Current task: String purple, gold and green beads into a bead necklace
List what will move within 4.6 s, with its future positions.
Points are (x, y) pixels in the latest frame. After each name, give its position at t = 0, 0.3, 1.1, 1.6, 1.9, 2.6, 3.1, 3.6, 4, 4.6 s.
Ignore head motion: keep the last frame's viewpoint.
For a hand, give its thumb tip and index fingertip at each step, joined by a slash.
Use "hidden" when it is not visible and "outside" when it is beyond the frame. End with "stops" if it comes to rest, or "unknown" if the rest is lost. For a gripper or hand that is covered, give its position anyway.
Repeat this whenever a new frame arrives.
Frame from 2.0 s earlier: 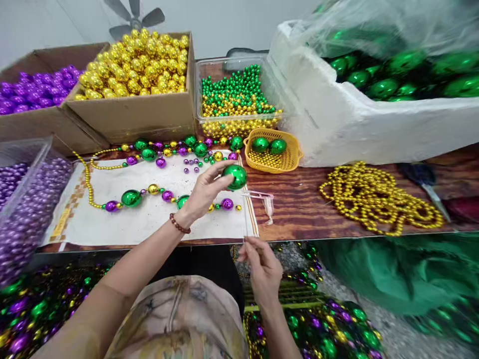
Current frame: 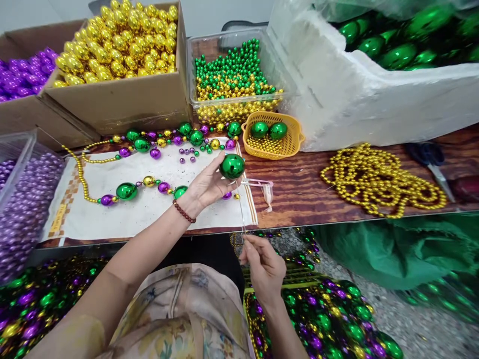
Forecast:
large green bead: (233, 167) (232, 167) (231, 166) (231, 167) (237, 171) (248, 196) (270, 198) (263, 201) (262, 205) (263, 205)
long beading needle: (242, 211) (240, 211) (239, 210) (239, 209) (242, 207) (248, 211) (267, 179) (257, 180) (252, 186) (253, 185)
left hand: (229, 152)/(229, 157) (228, 153)/(228, 159) (226, 153)/(226, 159) (226, 152)/(227, 159) (235, 160)/(237, 159) (250, 189)/(249, 179) (218, 167)/(222, 163) (212, 156)/(213, 156) (238, 153)/(242, 154) (244, 153)/(246, 152)
right hand: (246, 242)/(241, 238) (245, 239)/(239, 236) (243, 235)/(238, 233) (243, 234)/(239, 232) (245, 231)/(240, 229) (248, 220)/(242, 218) (268, 211)/(268, 214) (264, 215)/(264, 218) (270, 219)/(268, 225) (272, 220)/(269, 228)

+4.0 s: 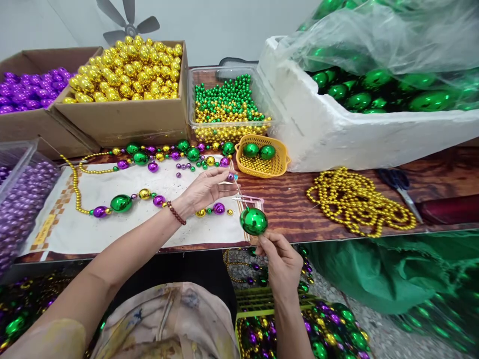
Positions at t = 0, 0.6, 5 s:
large green bead: (253, 221) (254, 221) (225, 201)
long beading needle: (244, 202) (244, 201) (270, 2)
small light purple bead: (231, 177) (235, 177) (216, 194)
left hand: (231, 172)/(235, 173) (237, 173)/(238, 172) (190, 171)/(194, 174)
right hand: (260, 235)/(258, 241) (262, 236)/(259, 245) (247, 55)/(241, 39)

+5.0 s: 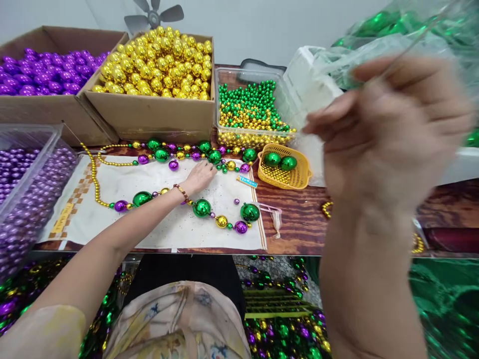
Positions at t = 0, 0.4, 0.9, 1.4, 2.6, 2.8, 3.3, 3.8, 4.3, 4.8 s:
long beading needle: (415, 42) (313, 156) (275, 198) (266, 190) (234, 188) (229, 193) (225, 195) (224, 194) (230, 195) (245, 199)
medium gold bead: hidden hidden hidden hidden (217, 154) (216, 156) (217, 158) (217, 159) (231, 177) (245, 190)
left hand: (210, 174)/(212, 176) (211, 176)/(213, 178) (178, 163)/(172, 157) (183, 161)/(180, 158) (214, 149)/(216, 147) (212, 151)/(214, 154) (213, 153)/(214, 155) (215, 154)/(215, 154) (233, 178)/(235, 171) (195, 174)/(199, 173)
right hand: (355, 85)/(355, 69) (240, 211)/(236, 207) (258, 215)/(256, 211) (253, 217)/(249, 213) (238, 215)/(231, 210) (234, 217)/(227, 212) (232, 220)/(224, 216) (229, 219)/(222, 216) (231, 207)/(224, 205) (240, 206)/(237, 202)

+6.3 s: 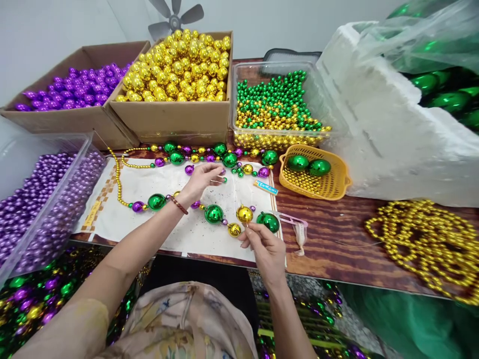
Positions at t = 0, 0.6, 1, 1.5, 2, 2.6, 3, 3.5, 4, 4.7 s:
long beading needle: (239, 197) (248, 197) (239, 200) (236, 200) (241, 192) (232, 194) (233, 195) (241, 200) (262, 198) (260, 200)
medium gold bead: (245, 214) (252, 215) (244, 217) (243, 218) (247, 214) (240, 218) (240, 218) (241, 209) (261, 213) (257, 214)
small green bead: (225, 181) (227, 179) (226, 171) (226, 173) (243, 200) (234, 202) (235, 203) (240, 194) (263, 199) (261, 201)
medium purple bead: (189, 170) (189, 170) (189, 170) (189, 170) (191, 166) (221, 167) (224, 169) (240, 181) (263, 185) (260, 189)
left hand: (223, 169)/(225, 171) (227, 181)/(229, 183) (227, 168)/(229, 167) (227, 168)/(231, 171) (196, 169)/(194, 165) (219, 158)/(221, 162) (222, 159)/(227, 164) (239, 175)/(244, 171) (265, 138)/(271, 150) (254, 134)/(256, 132)
right hand: (247, 228)/(243, 229) (252, 229)/(249, 229) (248, 231)/(243, 231) (246, 231)/(241, 231) (249, 226)/(245, 227) (243, 231)/(238, 231) (244, 231)/(239, 232) (243, 223)/(237, 222) (267, 219)/(260, 225) (269, 219)/(260, 225)

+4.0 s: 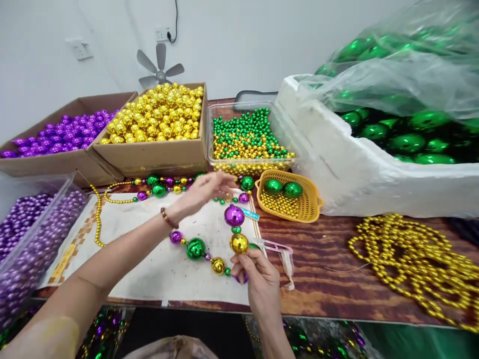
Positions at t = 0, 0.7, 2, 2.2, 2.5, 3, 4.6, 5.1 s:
long beading needle: (236, 228) (233, 230) (229, 218) (227, 218) (225, 216) (244, 212) hidden hidden
medium gold bead: (239, 243) (230, 247) (239, 236) (236, 234) (230, 227) hidden (245, 229) (245, 229)
small green bead: (237, 229) (229, 233) (232, 221) (230, 218) (228, 214) hidden hidden (238, 226)
medium purple bead: (234, 215) (232, 219) (226, 208) (224, 205) (223, 203) (235, 221) hidden (229, 226)
left hand: (227, 172)/(237, 181) (229, 164)/(230, 162) (215, 178)/(222, 177) (218, 188)/(221, 184) (222, 185)/(230, 185) (248, 211)/(256, 203) (242, 219)/(244, 221) (218, 219)/(220, 220)
right hand: (240, 251)/(237, 258) (243, 252)/(236, 258) (237, 248)/(234, 256) (233, 246)/(231, 252) (223, 239)/(223, 246) (247, 205)/(250, 206) unknown

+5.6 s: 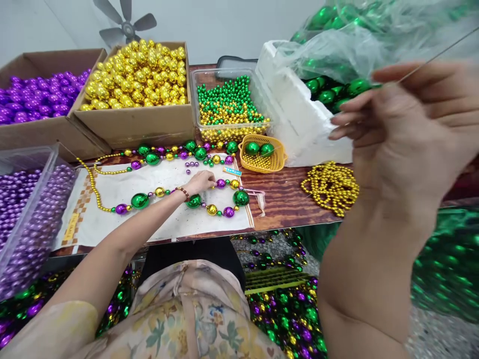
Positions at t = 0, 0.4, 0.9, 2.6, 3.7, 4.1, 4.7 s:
long beading needle: (436, 55) (379, 117) hidden (248, 202) (270, 189) (289, 96) (196, 180)
large green bead: (252, 149) (252, 149) (254, 147) (179, 197) (201, 184) (198, 175) (180, 158)
left hand: (212, 184)/(213, 185) (236, 152)/(236, 156) (258, 157)/(257, 145) (179, 199)/(181, 185) (200, 184)/(200, 174) (194, 171)/(199, 161) (170, 147)/(178, 149)
right hand: (361, 95)/(368, 88) (301, 158)/(299, 154) (248, 204)/(247, 204) (251, 210)/(255, 210) (253, 206)/(256, 204) (237, 153)/(239, 147) (200, 202)/(197, 199)

